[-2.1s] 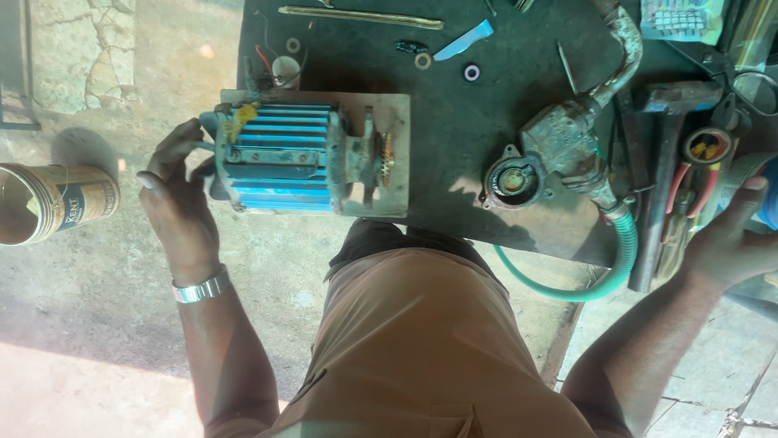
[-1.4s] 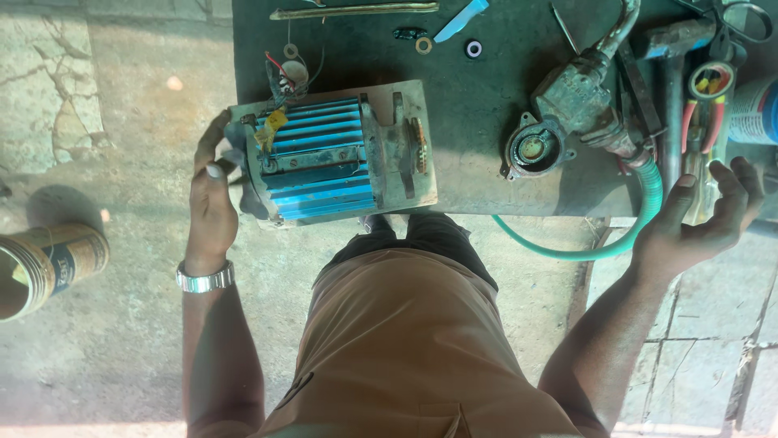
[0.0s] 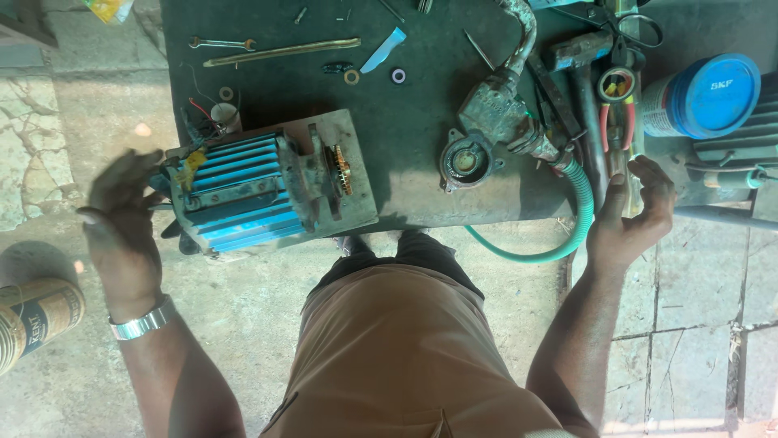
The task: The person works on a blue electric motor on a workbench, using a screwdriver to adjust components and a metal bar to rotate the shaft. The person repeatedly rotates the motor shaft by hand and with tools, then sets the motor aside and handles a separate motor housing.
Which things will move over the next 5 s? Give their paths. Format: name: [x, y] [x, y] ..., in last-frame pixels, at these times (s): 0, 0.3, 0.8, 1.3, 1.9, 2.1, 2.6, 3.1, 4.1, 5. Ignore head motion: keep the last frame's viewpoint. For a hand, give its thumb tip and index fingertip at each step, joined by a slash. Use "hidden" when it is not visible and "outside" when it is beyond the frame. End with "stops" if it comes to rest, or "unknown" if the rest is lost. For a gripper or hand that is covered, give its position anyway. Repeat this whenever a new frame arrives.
black motor cooling fan on shaft: [173, 209] [166, 209] [181, 207] [187, 218] [168, 224] [167, 217] [175, 212] [179, 205] [171, 208] [174, 200]
left hand: [89, 215]/[137, 164] [120, 211]/[172, 183] [132, 227]/[164, 191] [140, 265]/[181, 209] [109, 231]/[147, 170] [107, 219]/[126, 156] [137, 218]/[175, 180] [122, 254]/[176, 208] [120, 197]/[151, 153] [66, 200]/[114, 138]
right hand: [622, 180]/[630, 164] [630, 161]/[636, 145] [627, 154]/[628, 134] [616, 144]/[619, 125] [600, 172]/[605, 149] [593, 172]/[597, 156] [579, 178]/[581, 159] [572, 156]/[572, 137] [588, 159]/[586, 143] [589, 161]/[590, 145]

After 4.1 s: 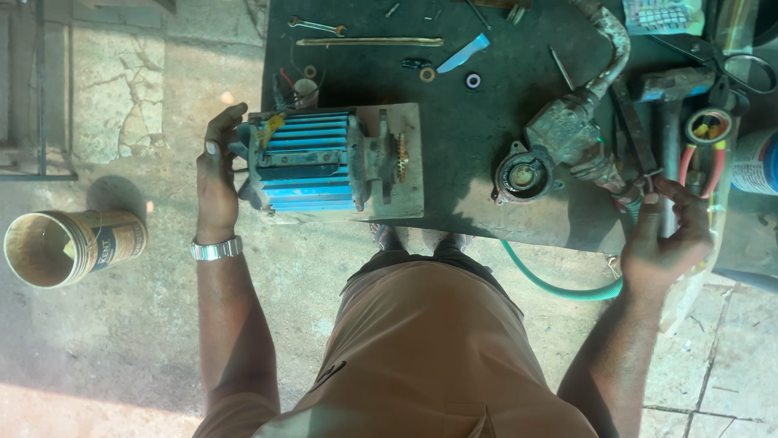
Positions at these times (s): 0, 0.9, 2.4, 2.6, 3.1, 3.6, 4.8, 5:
left hand: [207, 141]/[239, 109] [168, 132]/[216, 88] [169, 132]/[221, 113] [150, 133]/[221, 119] [165, 170]/[241, 176] [150, 151]/[227, 133] [147, 149]/[233, 140] [151, 165]/[241, 171]
right hand: [657, 206]/[658, 189] [658, 208]/[663, 192] [600, 223]/[602, 205] [591, 224]/[594, 206] [572, 206]/[571, 190] [581, 218]/[580, 206] [576, 215]/[575, 200] [572, 210]/[573, 200]

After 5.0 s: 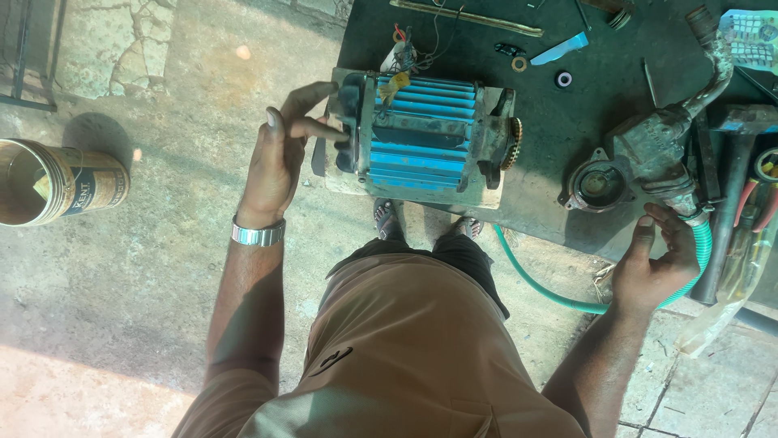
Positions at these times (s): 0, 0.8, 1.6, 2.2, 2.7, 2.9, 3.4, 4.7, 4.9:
left hand: [265, 113]/[340, 137] [294, 113]/[340, 96] [295, 144]/[341, 135] [274, 120]/[345, 106] [299, 128]/[323, 90] [297, 138]/[323, 107] [251, 120]/[338, 122] [282, 119]/[314, 69] [287, 134]/[321, 91]
right hand: [648, 222]/[650, 212] [649, 223]/[650, 213] [648, 220]/[648, 208] [644, 221]/[643, 209] [641, 236]/[640, 224] [636, 225]/[637, 216] stops

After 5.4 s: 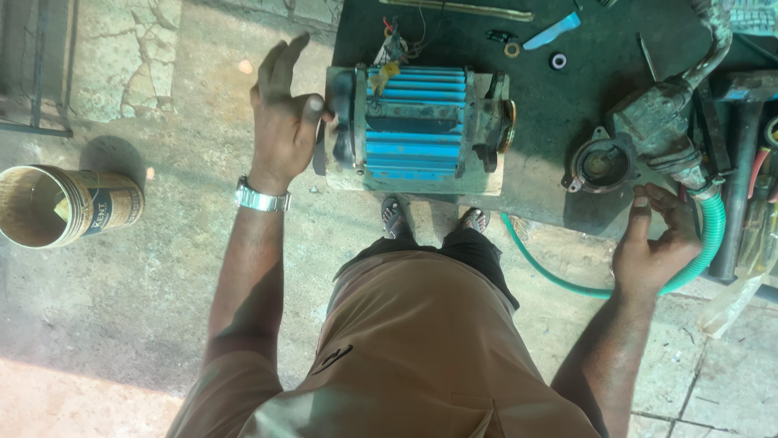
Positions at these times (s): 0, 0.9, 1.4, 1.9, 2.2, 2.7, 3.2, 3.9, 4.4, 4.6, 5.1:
left hand: [314, 101]/[328, 115] [285, 105]/[323, 106] [279, 134]/[327, 100] [300, 116]/[334, 97] [290, 129]/[332, 88] [292, 120]/[330, 99] [304, 110]/[338, 90] [307, 107]/[338, 100] [313, 115]/[345, 95] [303, 110]/[332, 99] [316, 109]/[342, 87]
right hand: [644, 203]/[644, 194] [647, 197]/[647, 188] [641, 195]/[643, 188] [641, 194]/[641, 187] [639, 192]/[640, 185] [637, 190]/[639, 185] stops

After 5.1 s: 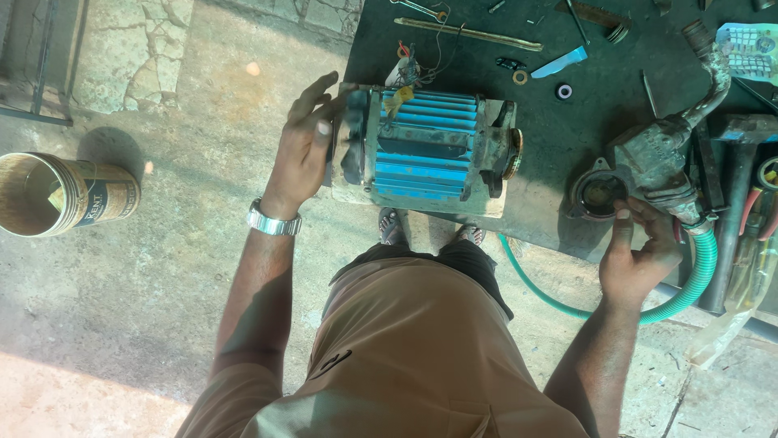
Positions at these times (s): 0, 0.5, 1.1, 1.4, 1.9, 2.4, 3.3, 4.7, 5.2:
black motor cooling fan on shaft: [355, 137] [351, 140] [350, 140] [352, 142] [348, 142] [354, 137] [343, 137] [324, 169] [324, 169]
left hand: [323, 121]/[349, 100] [303, 131]/[345, 104] [296, 125]/[330, 110] [313, 127]/[354, 102] [320, 131]/[347, 120] [321, 146]/[348, 148] [272, 132]/[342, 139] unknown
right hand: [625, 213]/[628, 206] [623, 216]/[627, 207] [625, 214]/[628, 209] [624, 217]/[628, 209] [624, 215]/[627, 209] [621, 214]/[626, 206] [624, 219]/[629, 210] [642, 170]/[645, 161] [639, 186]/[639, 174]

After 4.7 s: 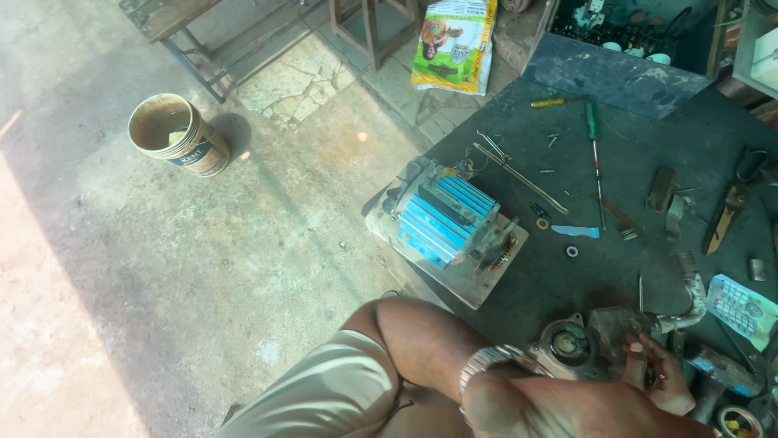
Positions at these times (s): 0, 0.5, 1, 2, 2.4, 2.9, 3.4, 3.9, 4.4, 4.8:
black motor cooling fan on shaft: [399, 190] [399, 190] [399, 190] [405, 167] [407, 161] [404, 155] [407, 148] [432, 143] [425, 134] [405, 139]
right hand: [637, 343]/[643, 338] [629, 352]/[633, 343] [637, 355]/[639, 345] [640, 363]/[649, 355] [629, 355]/[637, 349] [652, 354]/[659, 348] outside [630, 374]/[644, 373] [608, 365]/[632, 368] [571, 356]/[592, 357]

